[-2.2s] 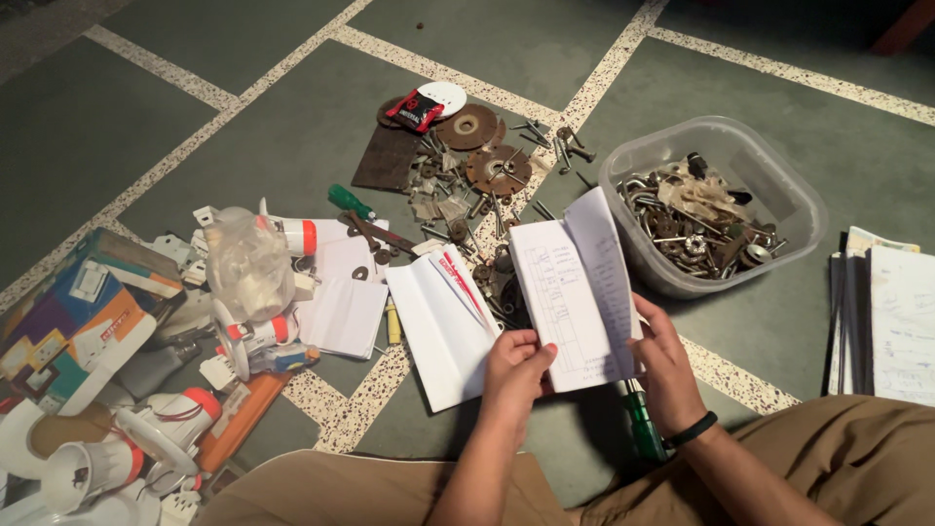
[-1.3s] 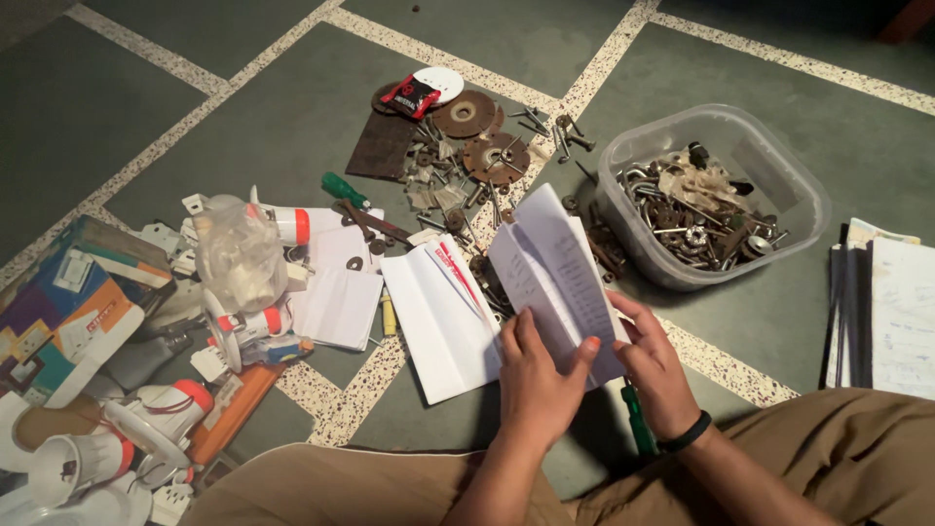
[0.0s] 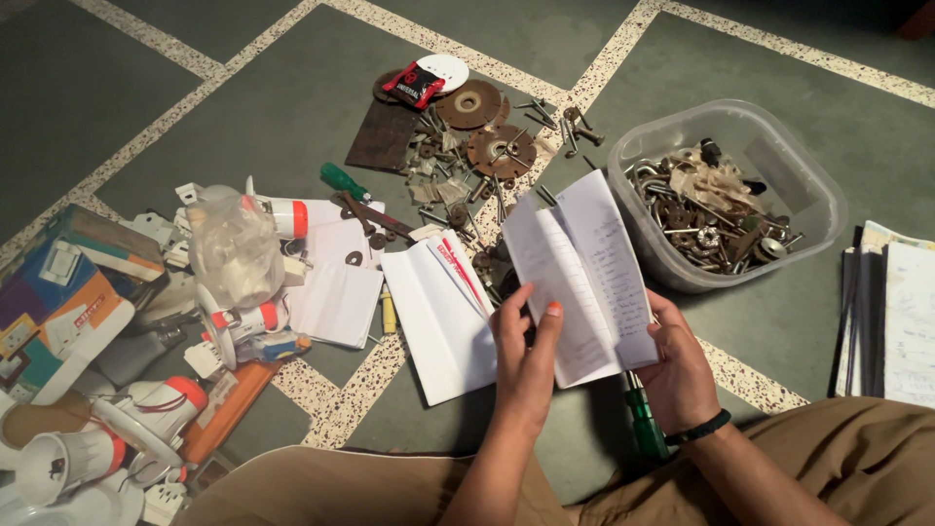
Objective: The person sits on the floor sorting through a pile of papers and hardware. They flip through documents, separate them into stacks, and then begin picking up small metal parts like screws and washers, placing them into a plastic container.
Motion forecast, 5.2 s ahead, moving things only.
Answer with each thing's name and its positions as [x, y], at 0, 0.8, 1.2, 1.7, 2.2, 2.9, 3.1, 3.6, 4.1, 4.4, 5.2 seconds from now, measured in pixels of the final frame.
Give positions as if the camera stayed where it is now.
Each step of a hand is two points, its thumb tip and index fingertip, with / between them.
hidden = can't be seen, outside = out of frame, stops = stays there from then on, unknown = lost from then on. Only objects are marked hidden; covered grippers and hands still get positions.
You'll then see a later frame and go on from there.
folded handwritten paper: [577, 285] [554, 288] [545, 284] [569, 284] [592, 269] [767, 243] [833, 250] [910, 283] [921, 323] stops
folded pinkish-white paper: hidden [614, 291] [614, 291] [614, 291] [614, 291] [614, 291] [614, 291] [614, 291] [614, 291] [600, 275] [582, 286]
left hand: [551, 314]/[530, 292] [563, 326]/[515, 271] [550, 322]/[520, 278] [543, 331]/[524, 284] [590, 329]/[565, 290] [767, 282]/[743, 263] [833, 287]/[810, 267] [906, 302]/[879, 281] [888, 349]/[827, 302] [642, 311]/[630, 275] [570, 333]/[564, 323]
right hand: [653, 329]/[627, 291] [611, 340]/[595, 296] [566, 373]/[570, 306] [617, 332]/[621, 292] [680, 304]/[678, 273] outside outside outside outside [898, 313]/[882, 294] [632, 330]/[635, 304]

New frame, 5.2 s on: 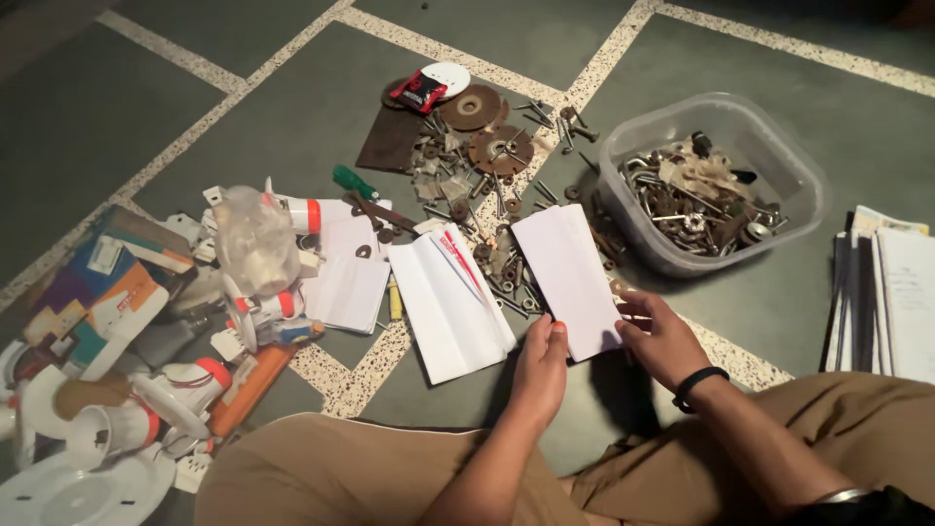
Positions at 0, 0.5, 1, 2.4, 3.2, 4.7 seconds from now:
folded pinkish-white paper: [570, 281] [552, 280] [546, 278] [546, 286] [499, 292] [557, 263]
bundle of folded white papers: hidden [580, 249] [604, 261] [585, 278] [613, 249] [620, 257]
left hand: [559, 325]/[557, 318] [562, 341]/[542, 317] [539, 340]/[521, 329] [558, 341]/[543, 329] [500, 340]/[487, 335] [528, 314]/[530, 309]
right hand: [622, 323]/[627, 299] [603, 334]/[600, 316] [640, 306]/[637, 302] [630, 310]/[624, 309] [655, 301]/[639, 290] [656, 305]/[637, 293]

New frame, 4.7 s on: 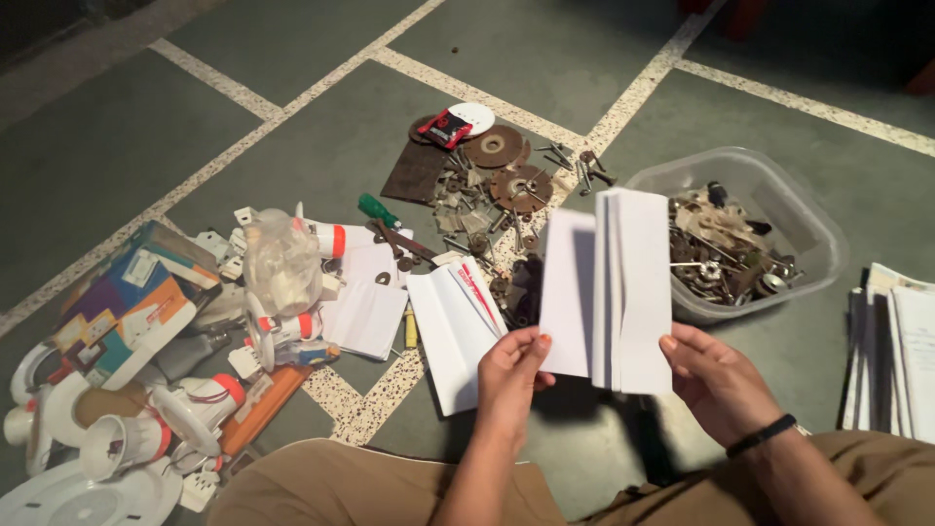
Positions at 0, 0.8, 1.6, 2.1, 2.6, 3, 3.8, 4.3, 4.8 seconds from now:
folded pinkish-white paper: [570, 292] [731, 225] [896, 347] [909, 357] stops
bundle of folded white papers: [634, 289] outside outside [931, 442] hidden hidden hidden hidden hidden
folded white document with red print: [454, 333] [454, 333] [454, 333] [454, 333] [454, 333] [458, 329] [554, 333] [584, 321] [557, 332]
left hand: [542, 340]/[543, 335] [714, 310]/[709, 289] [919, 384]/[918, 367] [884, 394]/[879, 364] [590, 340]/[593, 307] [448, 341]/[416, 332] [508, 359]/[514, 340] [492, 322]/[509, 338] [512, 355]/[511, 352]
right hand: [668, 338]/[649, 325] outside/[917, 303] outside outside [658, 350]/[649, 337] [568, 377]/[553, 360] [580, 375]/[574, 345] [593, 359]/[591, 336] [588, 361]/[592, 340]

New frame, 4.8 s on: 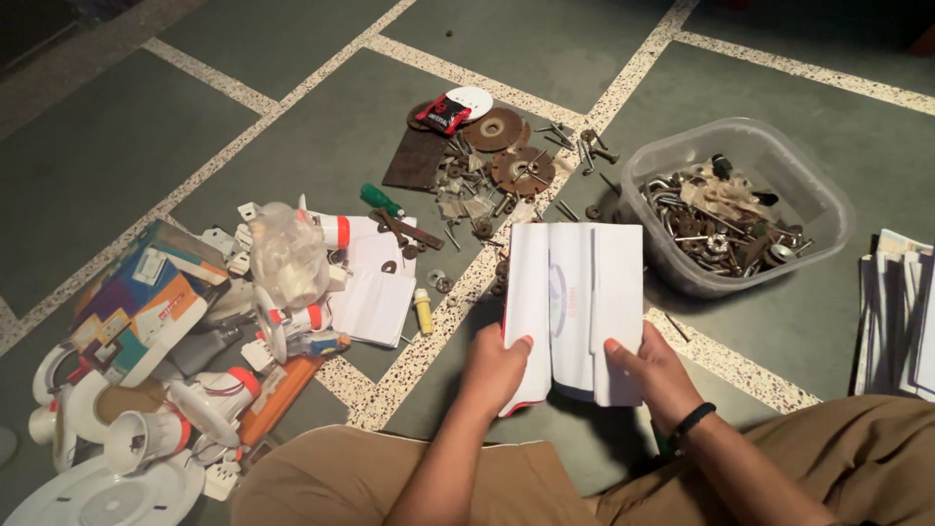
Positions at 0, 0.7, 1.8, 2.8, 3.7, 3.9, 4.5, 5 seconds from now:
folded white document with red print: [573, 314] [571, 327] [580, 333] [583, 327] [582, 328] [582, 329] [591, 313] [568, 304]
left hand: [530, 339]/[528, 337] [510, 350]/[509, 342] [522, 354]/[517, 340] [523, 351]/[516, 342] [524, 352]/[517, 341] [524, 352]/[516, 342] [519, 347]/[510, 336] [469, 320]/[453, 302]
right hand: [606, 341]/[608, 321] [629, 334]/[617, 333] [611, 354]/[616, 334] [607, 360]/[613, 329] [610, 361]/[612, 329] [610, 361]/[614, 329] [633, 341]/[629, 328] [632, 344]/[629, 335]

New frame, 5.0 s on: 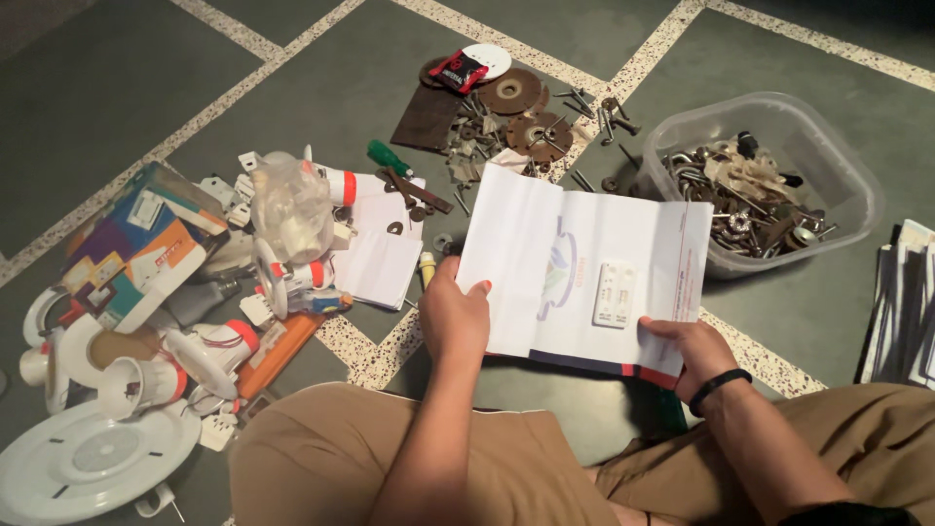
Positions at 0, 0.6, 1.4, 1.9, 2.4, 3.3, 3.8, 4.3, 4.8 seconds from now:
left hand: [485, 285]/[469, 266] [479, 277]/[468, 254] [482, 277]/[474, 251] [482, 275]/[476, 251] [485, 277]/[480, 255] [488, 276]/[483, 253] [483, 273]/[490, 249] [487, 270]/[494, 244] [520, 293]/[525, 271]
right hand: [647, 323]/[642, 314] [626, 335]/[618, 329] [616, 330]/[613, 317] [613, 329]/[614, 312] [614, 327]/[618, 315] [615, 328]/[619, 315] [622, 328]/[617, 317] [628, 319]/[615, 318] [636, 311]/[619, 313]

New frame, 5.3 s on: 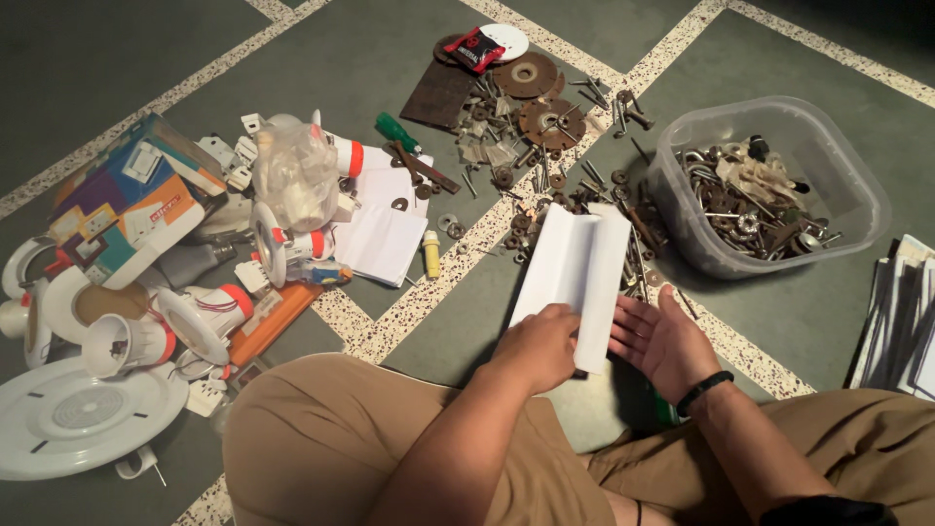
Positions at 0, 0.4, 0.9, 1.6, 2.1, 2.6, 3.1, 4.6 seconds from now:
folded white document with red print: [573, 285] [574, 288] [588, 290] outside outside outside outside hidden
stack of white sheets: [383, 224] [383, 224] [383, 224] [383, 224] [383, 224] [383, 224] [383, 224] [399, 199]
left hand: [574, 337]/[579, 316] [579, 335]/[579, 299] [586, 345]/[595, 300] [822, 315]/[826, 300] outside [872, 330]/[874, 286] [711, 324]/[715, 286] [302, 162]/[313, 154]
right hand: [662, 290]/[617, 305] [615, 320]/[609, 307] [608, 324]/[605, 314] outside outside outside [931, 347]/[922, 298] [423, 203]/[452, 186]

